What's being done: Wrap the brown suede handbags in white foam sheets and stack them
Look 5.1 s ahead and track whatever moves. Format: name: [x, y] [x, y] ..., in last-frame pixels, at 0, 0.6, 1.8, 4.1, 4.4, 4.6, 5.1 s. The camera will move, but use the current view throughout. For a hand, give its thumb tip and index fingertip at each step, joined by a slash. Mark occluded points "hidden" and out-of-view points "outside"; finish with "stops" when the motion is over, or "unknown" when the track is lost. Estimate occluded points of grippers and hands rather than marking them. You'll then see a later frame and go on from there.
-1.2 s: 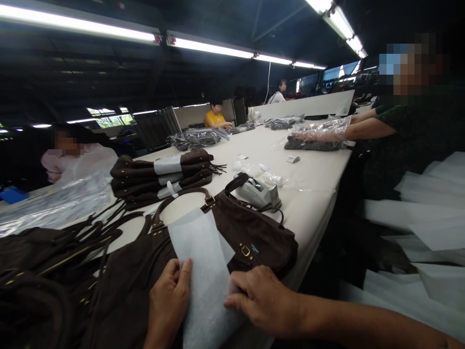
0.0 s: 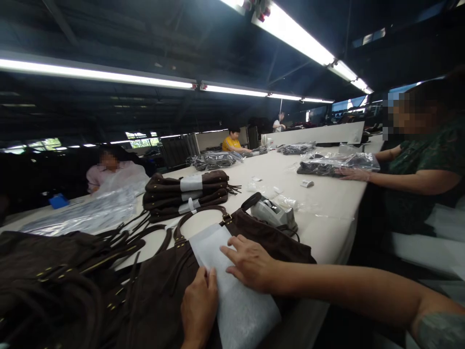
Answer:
white foam sheet: [234, 291] [230, 278] [230, 281] hidden [222, 263] [231, 276] [233, 276]
piece of clear tape: hidden hidden hidden [297, 220] [292, 213] [240, 223] [210, 241]
right hand: [227, 267]/[222, 249] [220, 232]/[231, 238] [234, 237]/[233, 238] [299, 220]/[302, 224] [293, 210]/[292, 217] [241, 221]/[242, 225] [208, 235]/[210, 241]

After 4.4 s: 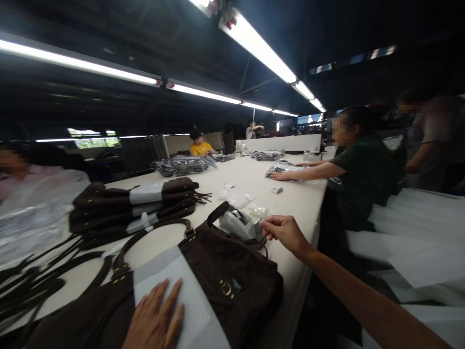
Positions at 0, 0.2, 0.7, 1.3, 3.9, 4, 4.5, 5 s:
white foam sheet: [178, 301] [186, 319] [189, 318] [190, 319] [178, 298] [184, 306] [189, 322] [187, 325]
piece of clear tape: [260, 226] [199, 246] [165, 270] [165, 271] [166, 262] [166, 262] hidden hidden
piece of clear tape: hidden hidden hidden hidden [269, 233] [263, 234] [154, 275] [152, 284]
right hand: [260, 223]/[260, 230] [199, 245]/[202, 248] [162, 263]/[163, 271] [161, 284]/[173, 278] [269, 231]/[272, 237] [262, 231]/[266, 237] [150, 277]/[157, 272] [149, 282]/[151, 280]

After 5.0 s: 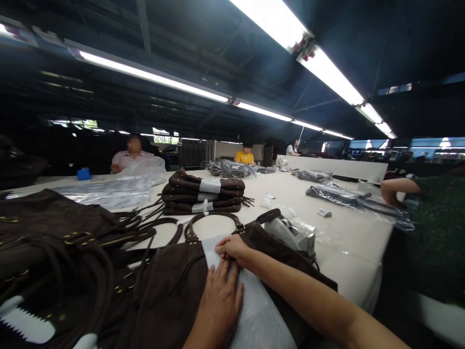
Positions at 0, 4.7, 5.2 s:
brown suede handbag: [229, 296] [279, 302] [252, 176]
white foam sheet: [246, 296] [262, 295] [247, 182]
piece of clear tape: [217, 253] [256, 269] [251, 133]
right hand: [214, 251]/[216, 249] [337, 330]/[319, 319] [312, 174]/[300, 170]

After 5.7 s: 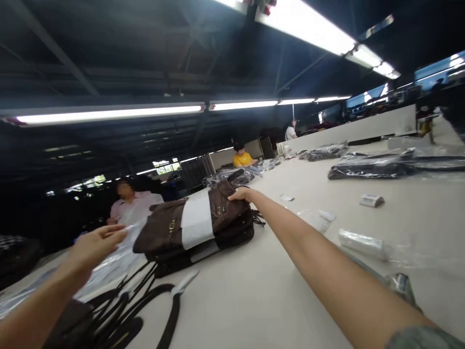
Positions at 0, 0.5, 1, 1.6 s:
brown suede handbag: [195, 219] [193, 226] [195, 230] [195, 230]
white foam sheet: [196, 218] [189, 228] [189, 233] [189, 233]
left hand: [119, 228]/[119, 229] outside unknown
right hand: [224, 193]/[227, 197] [242, 216]/[240, 213] outside outside

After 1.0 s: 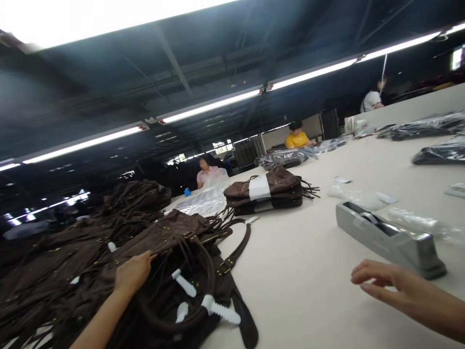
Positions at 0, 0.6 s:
brown suede handbag: [149, 257] [154, 268]
left hand: [155, 255]/[151, 261] [147, 308]/[163, 286]
right hand: [357, 282]/[353, 287] [274, 289]/[261, 268]

